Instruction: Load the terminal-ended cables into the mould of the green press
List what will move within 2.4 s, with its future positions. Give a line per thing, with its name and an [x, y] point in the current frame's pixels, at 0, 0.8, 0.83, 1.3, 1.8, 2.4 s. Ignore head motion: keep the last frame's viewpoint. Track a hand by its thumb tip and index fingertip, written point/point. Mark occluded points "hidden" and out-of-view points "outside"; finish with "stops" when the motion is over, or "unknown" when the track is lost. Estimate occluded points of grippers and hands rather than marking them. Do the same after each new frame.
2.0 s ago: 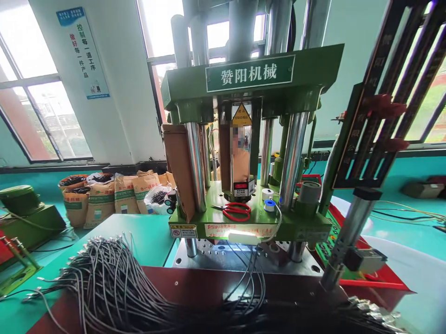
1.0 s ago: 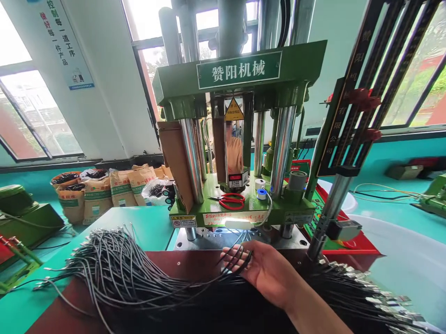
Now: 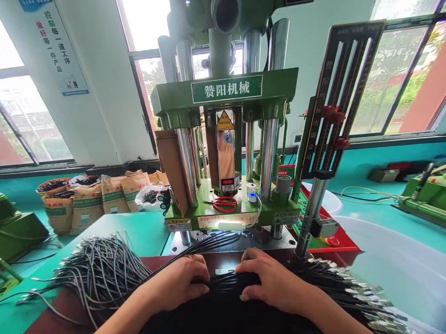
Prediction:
large bundle of black terminal-ended cables: [226, 297] [224, 299] [224, 298] [224, 300] [224, 306] [225, 308]
left hand: [207, 294]/[209, 289] [210, 280]/[216, 275] [210, 280]/[215, 276] [212, 282]/[211, 281] outside/[217, 282] [197, 303]/[202, 297]
right hand: [243, 302]/[236, 275] [237, 289]/[232, 266] [237, 287]/[232, 267] [235, 267]/[234, 270] outside/[241, 284] [246, 314]/[245, 294]

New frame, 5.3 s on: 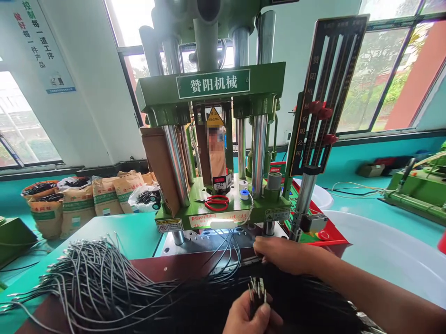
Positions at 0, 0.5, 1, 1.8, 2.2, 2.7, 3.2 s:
small bunch of black cables with metal terminals: [257, 295] [256, 300] [260, 307] [260, 319] [257, 317] [257, 313] [260, 319]
slotted metal terminal holder bar: [252, 260] [266, 270] [285, 285] [275, 288] [273, 288] [282, 295] [276, 296]
left hand: [267, 299]/[269, 299] [279, 317]/[269, 307] [278, 309]/[275, 313] [285, 331]/outside [285, 322]/outside [279, 310]/[273, 324] [290, 325]/outside

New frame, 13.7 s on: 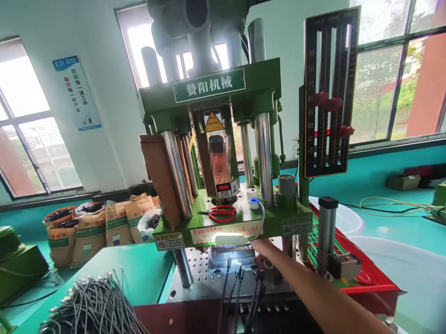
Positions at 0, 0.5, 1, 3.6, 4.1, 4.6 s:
small bunch of black cables with moulded ends: hidden [135, 258] [161, 284] [149, 275] stops
small bunch of black cables with metal terminals: [265, 320] [265, 320] [265, 320] [237, 290] [237, 294] [241, 289]

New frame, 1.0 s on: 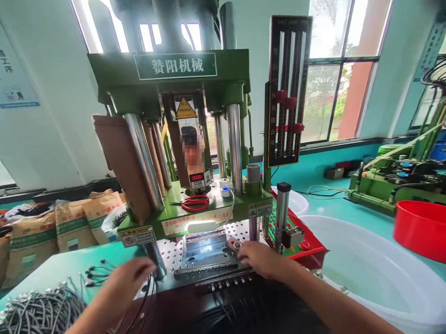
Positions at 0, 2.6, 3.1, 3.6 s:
small bunch of black cables with moulded ends: [129, 283] [114, 276] stops
small bunch of black cables with metal terminals: [233, 299] [209, 273] [209, 277] [212, 272]
left hand: [155, 267]/[154, 275] [196, 263]/[201, 237] [199, 259]/[202, 238] unknown
right hand: [244, 266]/[240, 263] [204, 241]/[207, 238] [201, 246]/[206, 245] [220, 237]/[218, 235]

